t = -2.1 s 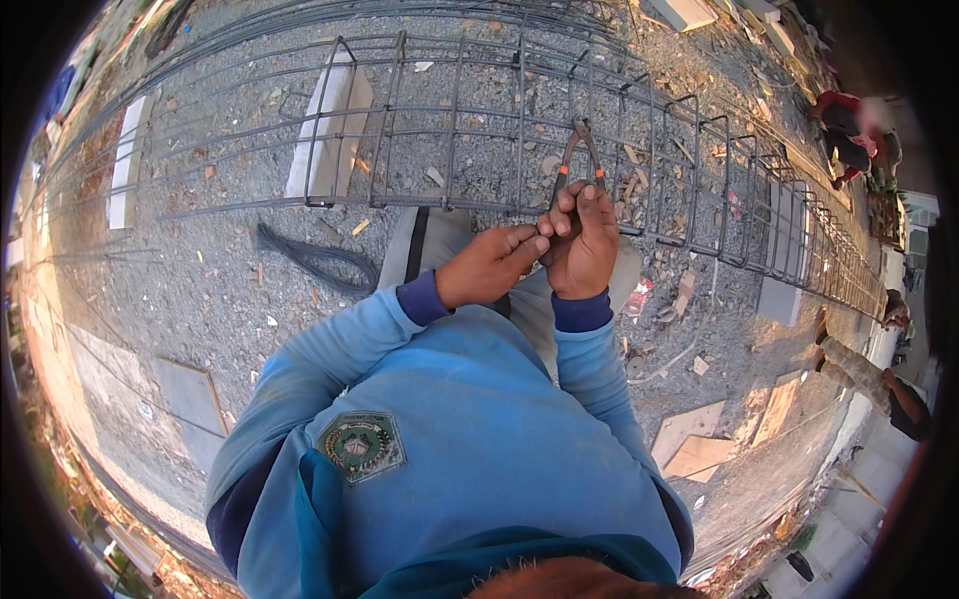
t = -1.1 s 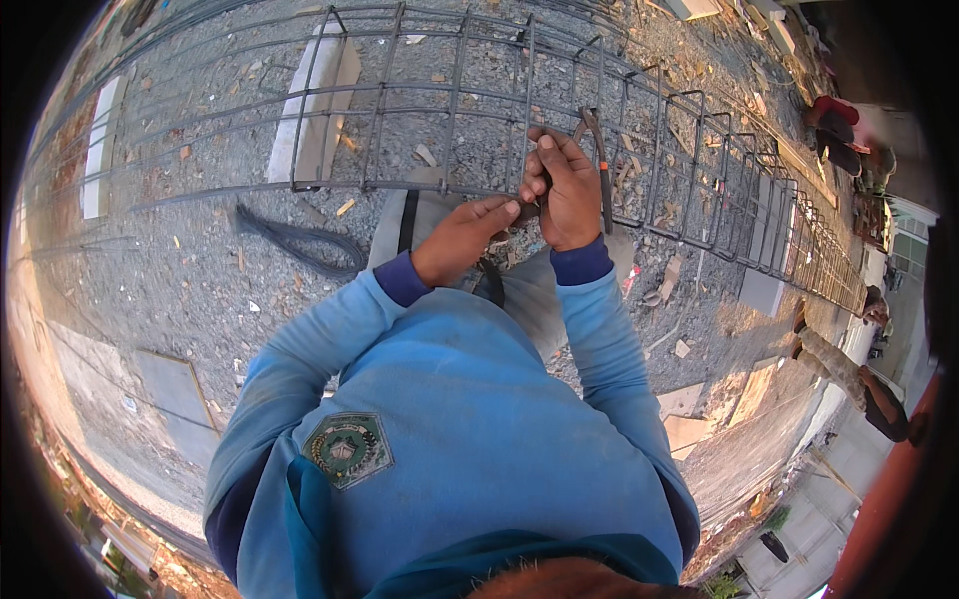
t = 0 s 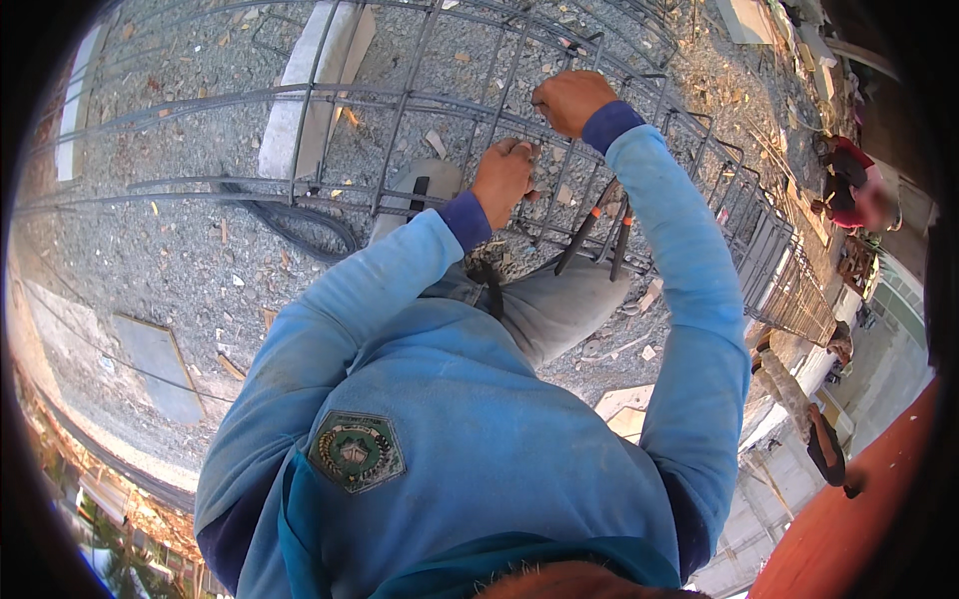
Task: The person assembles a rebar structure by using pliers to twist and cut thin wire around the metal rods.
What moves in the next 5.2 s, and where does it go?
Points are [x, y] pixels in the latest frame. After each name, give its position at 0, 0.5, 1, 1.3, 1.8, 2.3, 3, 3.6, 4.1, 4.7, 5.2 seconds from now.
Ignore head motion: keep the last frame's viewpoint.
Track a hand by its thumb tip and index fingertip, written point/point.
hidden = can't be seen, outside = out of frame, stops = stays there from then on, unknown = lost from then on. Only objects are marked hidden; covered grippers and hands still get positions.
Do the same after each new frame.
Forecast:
thin strand of tie wire: [533, 126] [506, 123] [488, 105] [495, 108] [491, 112] [491, 115] [498, 121] [493, 116] [491, 104] hidden hidden
left hand: [527, 147]/[540, 154] [499, 138]/[516, 149] [475, 82]/[468, 80] [485, 104]/[484, 98] [500, 97]/[506, 92] [482, 121]/[485, 99] [490, 120]/[499, 132] [480, 103]/[480, 118] [484, 124]/[473, 105] [518, 94]/[478, 95] [492, 100]/[489, 90]
right hand: [541, 113]/[551, 107] [509, 110]/[513, 107] [495, 113]/[506, 110] [490, 115]/[506, 116] [484, 127]/[508, 111] [509, 113]/[514, 129] [510, 125]/[508, 118] [505, 125]/[515, 115] [498, 92]/[513, 103] [606, 236]/[630, 224] [609, 231]/[619, 219]

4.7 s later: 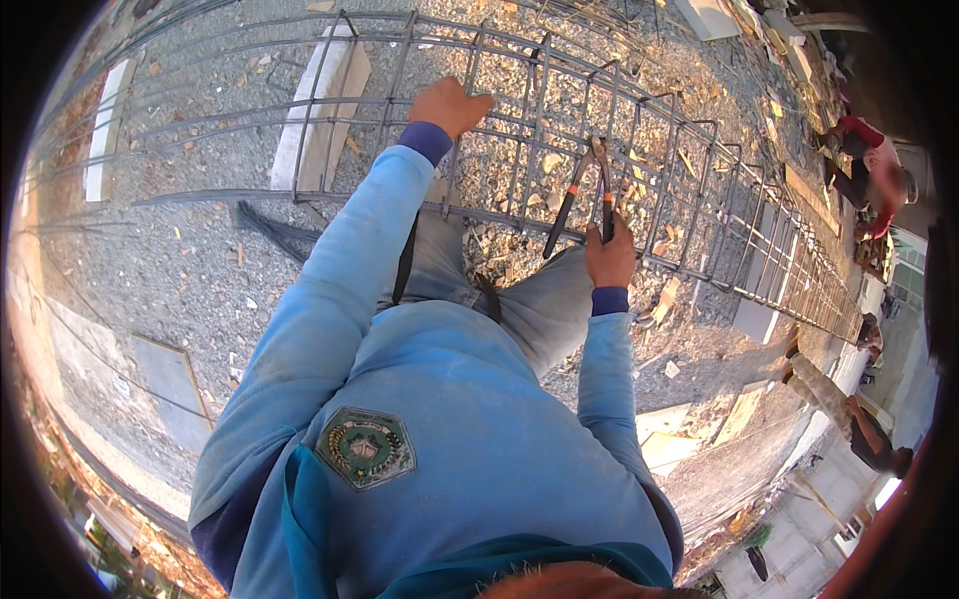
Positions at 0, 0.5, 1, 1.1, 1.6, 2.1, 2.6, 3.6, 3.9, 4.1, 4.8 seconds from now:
pliers with black and orange handles: [590, 192] [588, 189] [576, 185] [538, 168] [506, 113] [504, 96] [515, 120] [547, 94] [555, 130] [563, 132] [543, 103]
left hand: [487, 95]/[455, 103] [466, 104]/[464, 99] [515, 153]/[497, 155] [528, 161]/[529, 178] [499, 88]/[544, 133] [506, 80]/[538, 95] [522, 159]/[519, 116] [553, 112]/[547, 85] [564, 145]/[563, 134] [565, 145]/[563, 135] [555, 118]/[555, 89]
right hand: [594, 223]/[617, 209] [597, 220]/[607, 209] [627, 203]/[628, 182] [604, 174]/[600, 155] [547, 76]/[540, 70] [553, 100]/[535, 69] [571, 141]/[583, 161] [589, 102]/[577, 85] [583, 150]/[589, 145] [585, 146]/[591, 141] [579, 114]/[580, 100]

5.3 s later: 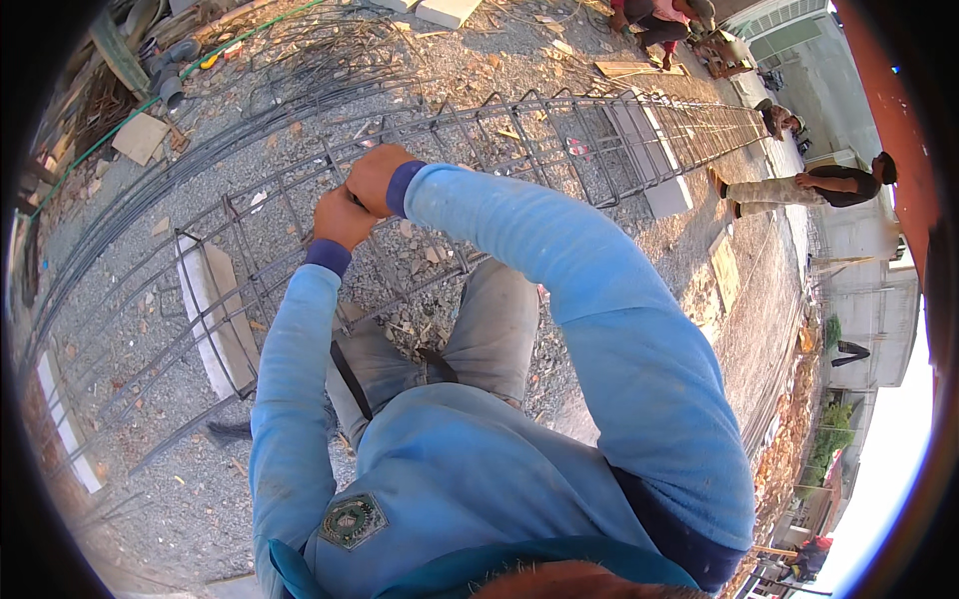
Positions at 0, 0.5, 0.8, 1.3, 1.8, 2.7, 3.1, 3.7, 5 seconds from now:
pliers with black and orange handles: [351, 198] [393, 251] [412, 240] [411, 242] [406, 237] [409, 246] stops
left hand: [386, 206]/[366, 193] [333, 308]/[297, 288] [325, 339]/[291, 328] [341, 358]/[305, 338] [312, 395]/[296, 379] [285, 321]/[260, 310] [274, 323]/[265, 322] [272, 323]/[247, 311] [646, 529]/[738, 535]
right hand: [375, 200]/[373, 195] [408, 265]/[416, 270] [417, 272]/[429, 243] [427, 276]/[444, 236] [413, 276]/[436, 238] [409, 282]/[431, 246] [405, 284]/[417, 246] [451, 322]/[450, 309] [460, 326]/[461, 315]

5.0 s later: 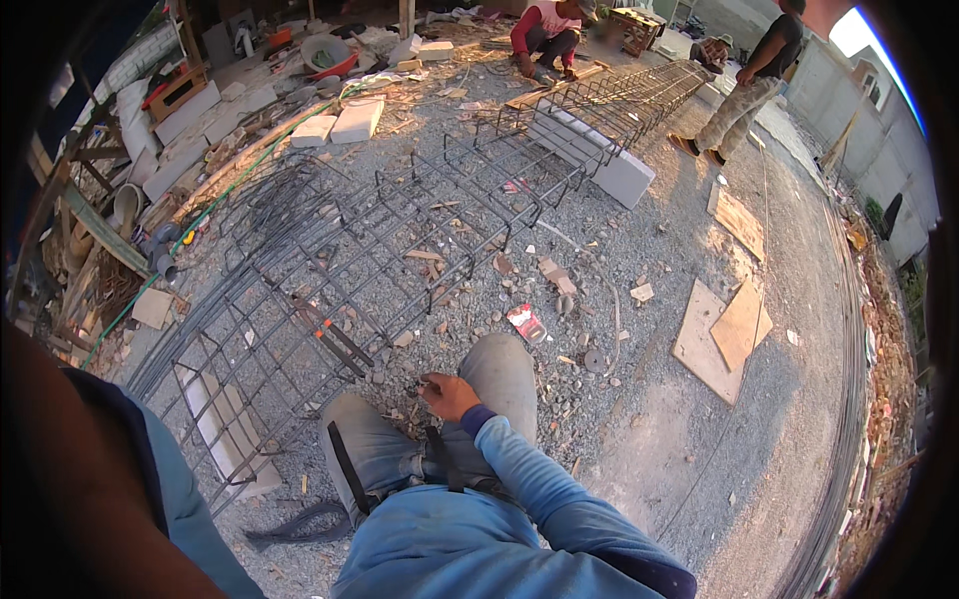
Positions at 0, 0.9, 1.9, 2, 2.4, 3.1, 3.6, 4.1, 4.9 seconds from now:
looped bundle of dark tie wire: [306, 527] [306, 527] [306, 527] [306, 527] [306, 527] [300, 527] [296, 528] [296, 532] [296, 547]
left hand: [323, 539]/[125, 444] [309, 511]/[212, 447] [269, 537]/[159, 514] [285, 464]/[255, 423] [323, 506]/[339, 508] [343, 503]/[324, 502] [349, 490]/[337, 480] [351, 509]/[334, 500] [293, 536]/[303, 534]
right hand: [423, 391]/[427, 381] [429, 401]/[434, 389] [430, 398]/[432, 385] [435, 397]/[438, 384] [426, 409]/[429, 395] [427, 412]/[432, 397] [424, 413]/[429, 401] [424, 413]/[428, 399] [403, 417]/[404, 404]

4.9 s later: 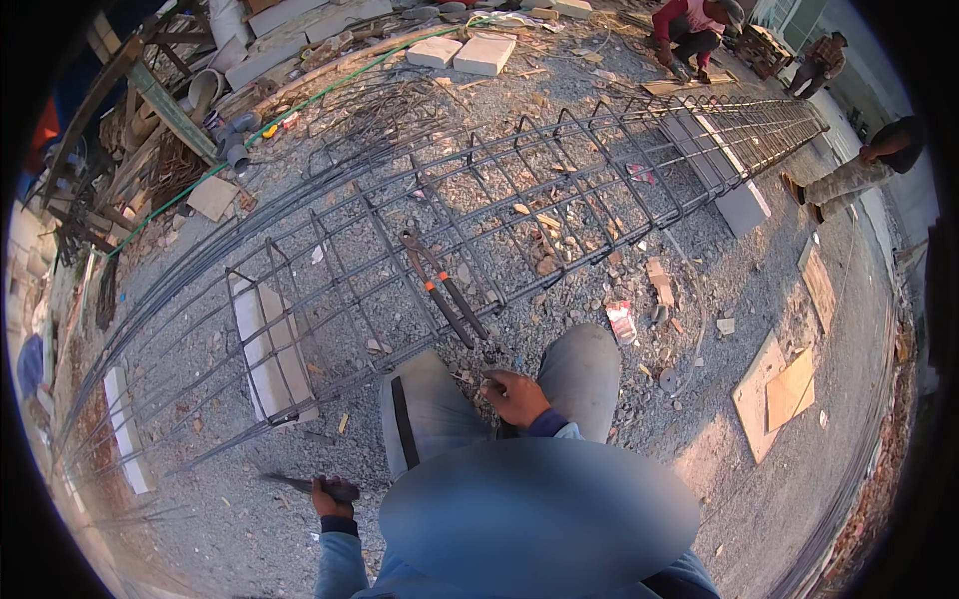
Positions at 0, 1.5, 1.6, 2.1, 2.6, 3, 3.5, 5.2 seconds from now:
looped bundle of dark tie wire: [316, 487] [352, 493] [349, 494] [338, 493] [326, 483] stops
thin strand of tie wire: hidden [393, 481] [390, 483] [382, 525] [638, 381] [512, 440] [531, 456] [501, 426]
left hand: [316, 474]/[327, 475] [349, 477]/[367, 469] [346, 481]/[360, 472] [331, 494]/[337, 491] [337, 453]/[330, 445] [496, 379]/[515, 366] [416, 338]/[385, 293] [422, 370]/[393, 331]
right hand: [487, 394]/[490, 378] [401, 460]/[405, 468] [399, 468]/[400, 475] [424, 523]/[423, 528] [673, 438]/[662, 420] [531, 473]/[528, 456] [563, 491]/[556, 488] [538, 456]/[534, 446]

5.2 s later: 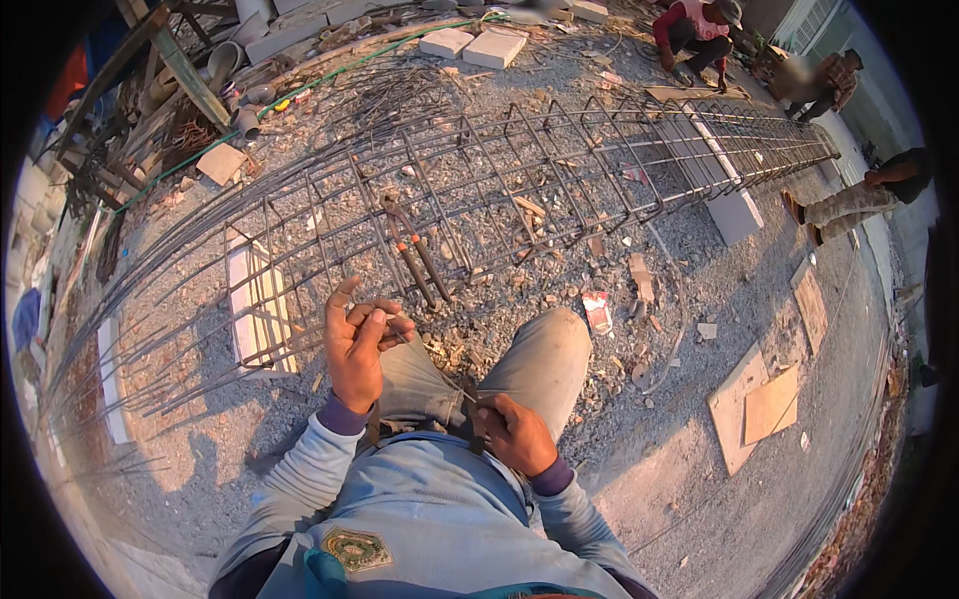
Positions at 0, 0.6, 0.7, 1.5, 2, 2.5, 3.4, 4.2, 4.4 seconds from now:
pliers with black and orange handles: [409, 243] [409, 243] [409, 243] [409, 243] [409, 243] [403, 246] [314, 295] [298, 289] [298, 289]
thin strand of tie wire: [447, 380] [468, 348] [458, 338] [473, 220] [465, 257] [468, 208] [417, 197] [408, 233] [404, 230]
left hand: [374, 315]/[354, 278] [454, 340]/[459, 330] [445, 328]/[450, 319] unknown
right hand: [484, 419]/[481, 409] [479, 362]/[471, 359] [472, 349]/[464, 345] [497, 229]/[483, 225] [488, 266]/[478, 263] [488, 232]/[477, 221] [440, 207]/[425, 198] [423, 223]/[414, 233] [411, 210]/[412, 213]

